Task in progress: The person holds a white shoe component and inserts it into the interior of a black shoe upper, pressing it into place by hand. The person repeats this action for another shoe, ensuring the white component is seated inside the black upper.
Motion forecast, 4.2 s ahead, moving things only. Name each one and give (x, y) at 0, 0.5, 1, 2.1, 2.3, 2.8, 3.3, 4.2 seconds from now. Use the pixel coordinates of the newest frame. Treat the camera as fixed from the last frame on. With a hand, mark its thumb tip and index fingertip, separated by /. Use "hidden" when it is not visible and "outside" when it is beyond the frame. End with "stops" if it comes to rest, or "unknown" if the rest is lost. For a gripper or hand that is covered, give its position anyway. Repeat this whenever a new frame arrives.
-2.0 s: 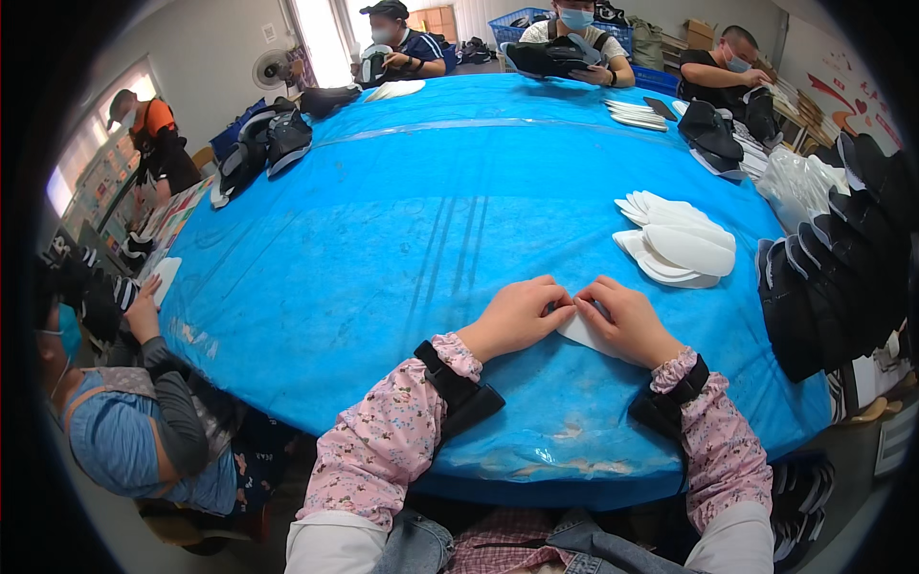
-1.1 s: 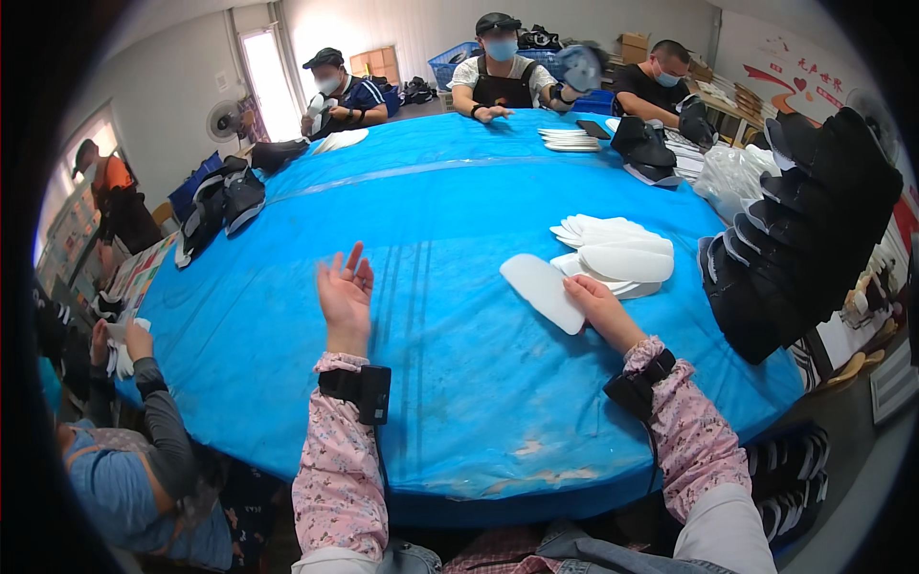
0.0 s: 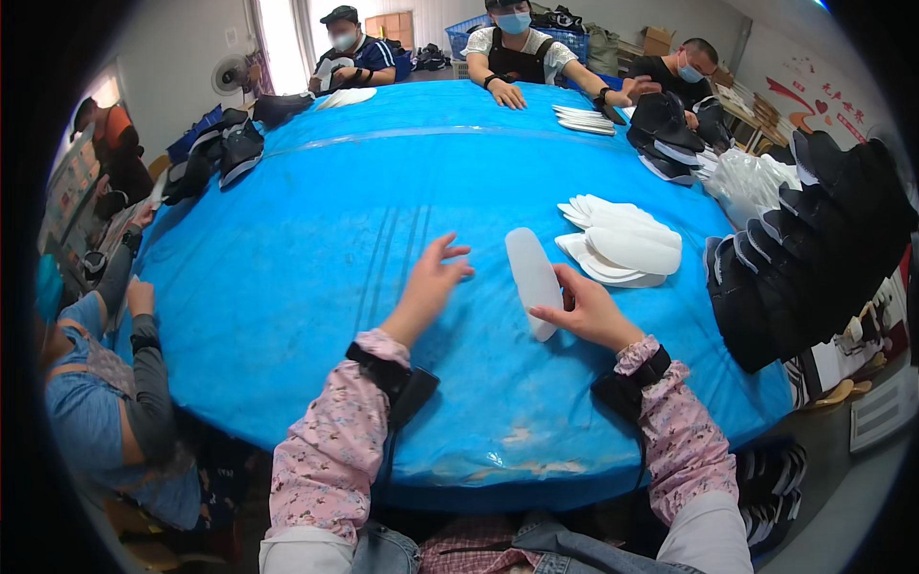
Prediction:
white shoe stiffener piece: (533, 280) (513, 283) stops
left hand: (455, 256)/(449, 234) (483, 280)/(473, 239) stops
right hand: (535, 311)/(543, 278) (527, 327)/(530, 310) (525, 334)/(529, 317) (530, 328)/(528, 310) stops

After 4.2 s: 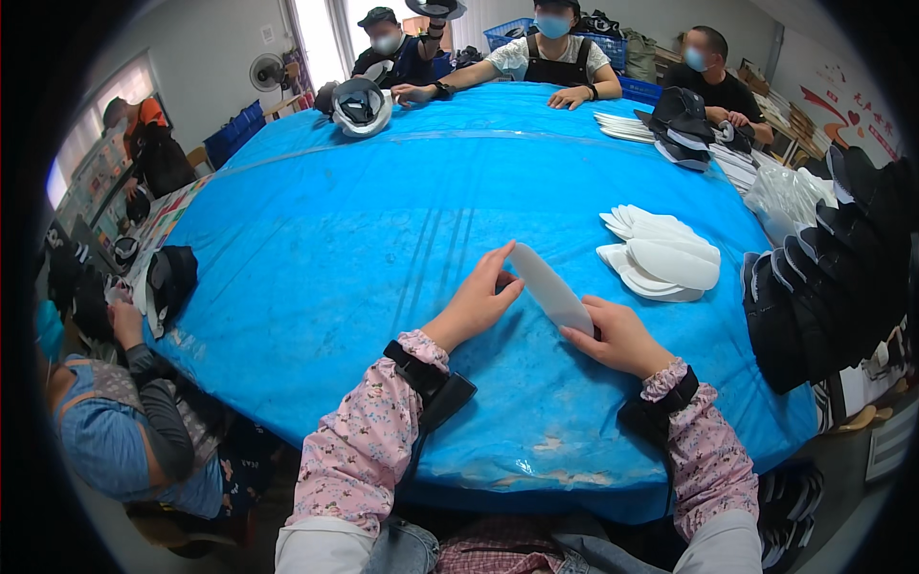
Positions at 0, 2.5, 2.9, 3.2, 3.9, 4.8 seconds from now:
left hand: (522, 285)/(514, 242) (522, 286)/(514, 243) (520, 286)/(512, 243) (521, 285)/(511, 242) (516, 282)/(502, 241) (506, 252)/(511, 252)

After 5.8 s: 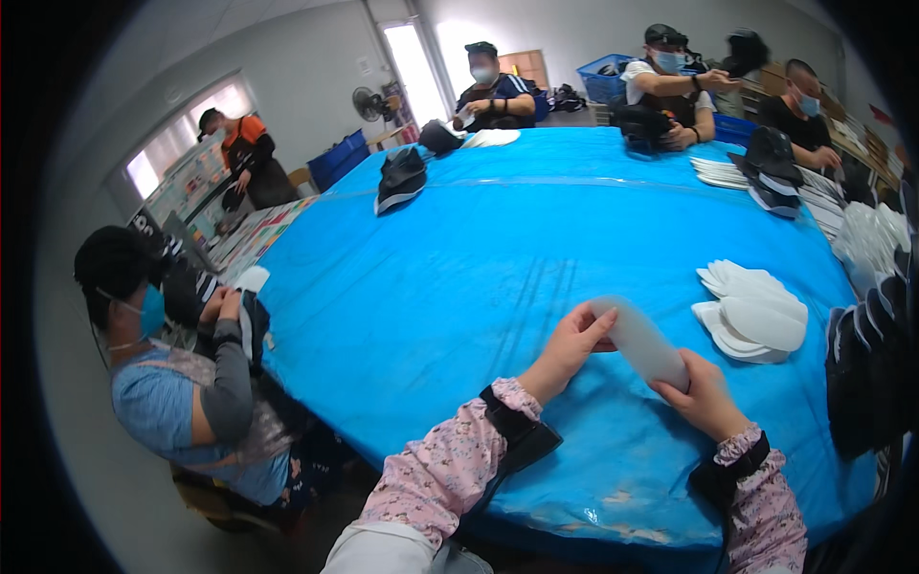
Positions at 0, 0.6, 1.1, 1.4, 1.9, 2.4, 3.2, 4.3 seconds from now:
white shoe stiffener piece: (640, 343) (639, 341) (646, 345) (645, 346) (641, 347) (638, 345) (639, 348) (632, 304)
left hand: (612, 310)/(621, 309) (592, 298)/(611, 311) (606, 310)/(618, 316) (607, 313)/(617, 317) (602, 316)/(612, 317) (603, 315)/(613, 317) (602, 313)/(612, 315) (571, 286)/(591, 286)
right hand: (656, 382)/(666, 363) (661, 376)/(669, 365) (661, 376)/(672, 365) (659, 385)/(666, 369) (655, 393)/(660, 368) (658, 384)/(663, 368) (674, 359)/(663, 360) (676, 348)/(660, 361)

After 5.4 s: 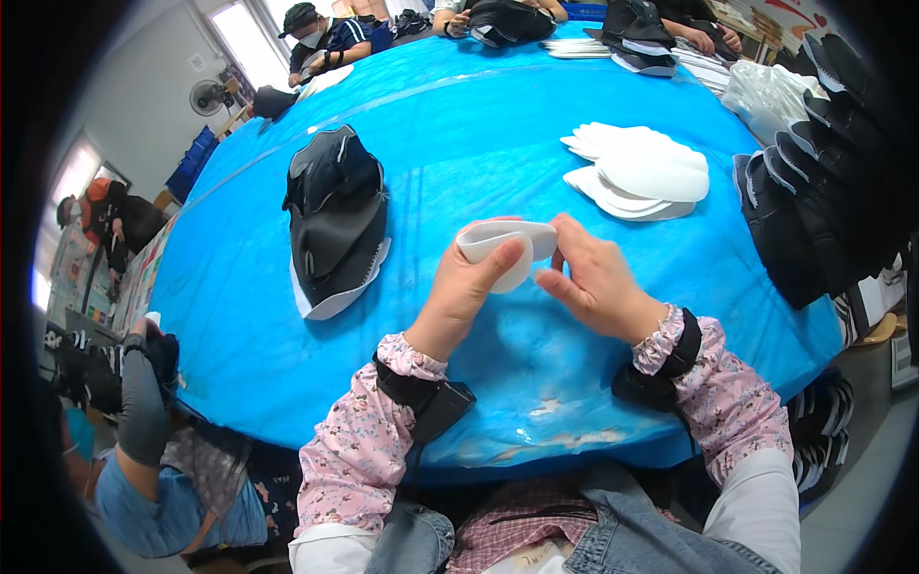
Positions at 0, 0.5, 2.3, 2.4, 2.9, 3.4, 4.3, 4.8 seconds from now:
white shoe stiffener piece: (510, 248) (521, 250) (514, 247) (515, 247) (508, 245) (532, 224) (582, 162) (576, 170)
black shoe upper: (337, 220) (337, 220) (337, 220) (337, 220) (337, 220) (352, 197) (413, 180) (451, 186)
left hand: (519, 241)/(516, 225) (521, 245)/(517, 228) (511, 238)/(506, 221) (508, 236)/(504, 223) (512, 235)/(501, 221) (388, 186)/(328, 163) (361, 219)/(350, 167) (429, 211)/(402, 190)
right hand: (526, 280)/(550, 250) (526, 283)/(556, 256) (537, 268)/(544, 267) (536, 268)/(543, 272) (537, 264)/(541, 276) (557, 239)/(565, 251) (612, 182)/(597, 222) (611, 184)/(598, 226)

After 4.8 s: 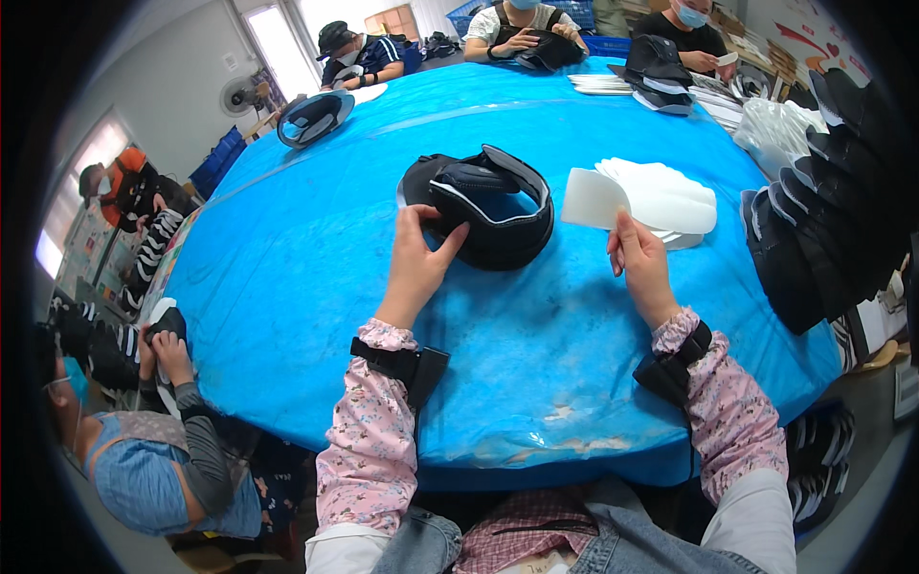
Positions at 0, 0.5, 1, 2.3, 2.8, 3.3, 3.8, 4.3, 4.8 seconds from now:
white shoe stiffener piece: (595, 199) (592, 202) (587, 201) (586, 204) (596, 188) (665, 155) (568, 263) (603, 183) (642, 169)
black shoe upper: (478, 207) (468, 204) (433, 199) (449, 190) (505, 195) (534, 199) (551, 186) (540, 197) (542, 204)
left hand: (457, 228)/(433, 206) (470, 228)/(442, 215) (376, 233)/(377, 211) (447, 221)/(389, 186) (496, 263)/(475, 181) (491, 264)/(513, 198) (501, 274)/(542, 219) (513, 259)/(555, 225) (509, 257)/(547, 226)
right hand: (626, 214)/(612, 252) (622, 215)/(608, 253) (620, 214)/(606, 253) (619, 215)/(602, 256) (635, 210)/(618, 240) (679, 190)/(681, 206) (619, 256)/(581, 287) (652, 198)/(613, 232) (682, 192)/(646, 206)

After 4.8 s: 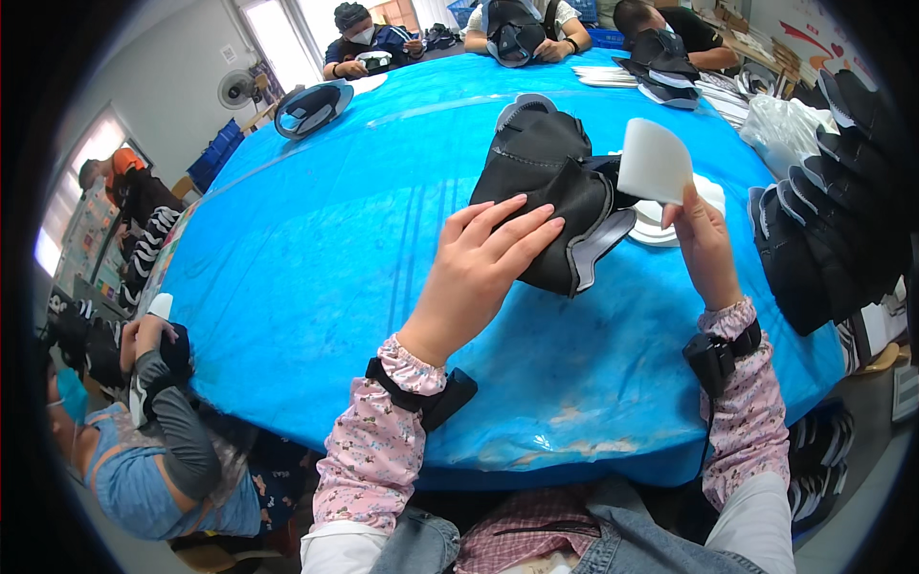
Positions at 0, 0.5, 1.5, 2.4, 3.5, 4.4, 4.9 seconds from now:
white shoe stiffener piece: (653, 162) (666, 156) (619, 185) (666, 157) (642, 162) (562, 251) (540, 252)
black shoe upper: (550, 197) (540, 181) (479, 186) (548, 197) (582, 167) (607, 183) (585, 186)
left hand: (516, 251)/(556, 220) (515, 260)/(513, 179) (479, 222)/(399, 187) (485, 212)/(520, 214) (511, 239)/(486, 187) (498, 232)/(497, 195) (480, 250)/(481, 195)
right hand: (695, 188)/(657, 201) (702, 177)/(678, 210) (652, 201)/(638, 231) (699, 186)/(675, 215) (683, 192)/(649, 205) (573, 251)/(597, 273) (545, 248)/(573, 275)

